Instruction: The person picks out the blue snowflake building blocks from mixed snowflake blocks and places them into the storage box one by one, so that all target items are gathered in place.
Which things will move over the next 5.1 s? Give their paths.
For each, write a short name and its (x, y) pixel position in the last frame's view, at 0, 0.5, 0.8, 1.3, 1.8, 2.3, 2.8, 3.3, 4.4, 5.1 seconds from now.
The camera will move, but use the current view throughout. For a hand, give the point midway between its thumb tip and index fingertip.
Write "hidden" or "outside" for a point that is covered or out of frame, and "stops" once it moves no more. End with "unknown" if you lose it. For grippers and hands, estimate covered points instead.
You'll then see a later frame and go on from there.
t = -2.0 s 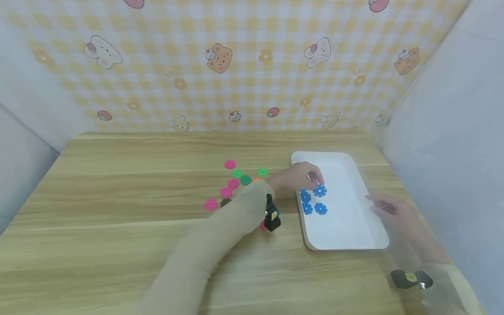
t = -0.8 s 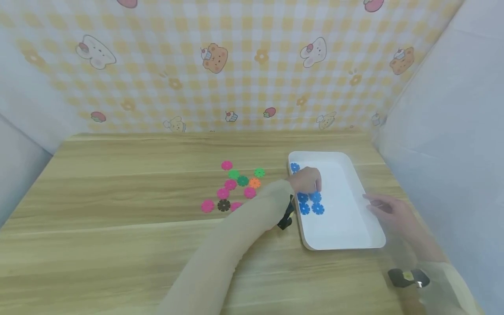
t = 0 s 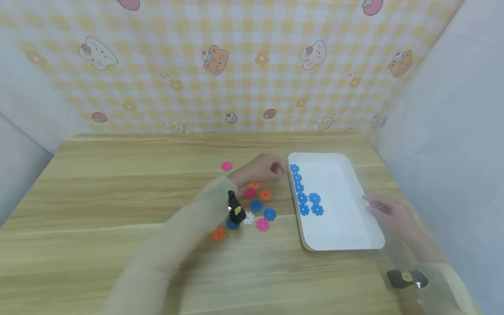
blue snowflake block: (257, 206) (257, 206) (257, 205) (257, 205) (258, 206) (275, 196) (312, 185) (315, 183) (311, 187) (311, 187)
left hand: (281, 176) (255, 202) (254, 206) (255, 207) (256, 205) (275, 192) (312, 180) (315, 177) (313, 178) (275, 183)

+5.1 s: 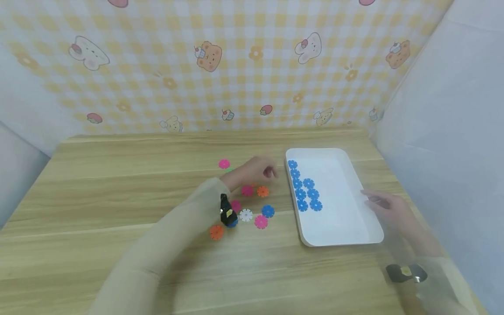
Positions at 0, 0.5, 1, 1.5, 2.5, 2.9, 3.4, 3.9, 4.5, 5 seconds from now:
blue snowflake block: (268, 211) (269, 211) (269, 211) (269, 210) (311, 177) (316, 167) (308, 171) stops
left hand: (272, 180) (265, 212) (266, 213) (266, 212) (308, 173) (315, 162) (307, 165) (306, 165) (308, 162) (287, 155)

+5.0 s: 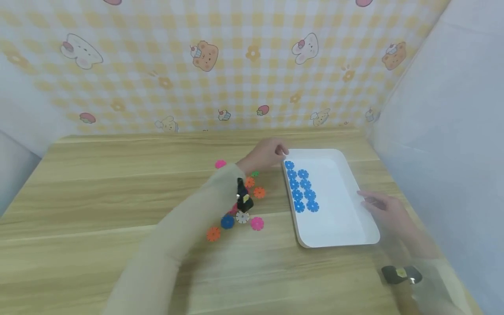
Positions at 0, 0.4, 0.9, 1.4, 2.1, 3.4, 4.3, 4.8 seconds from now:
blue snowflake block: (228, 222) (228, 222) (228, 222) (228, 222) (229, 221) (260, 196) (307, 159) (302, 161)
left hand: (284, 156) (253, 173) (230, 206) (224, 225) (223, 225) (257, 193) (304, 154) (302, 154)

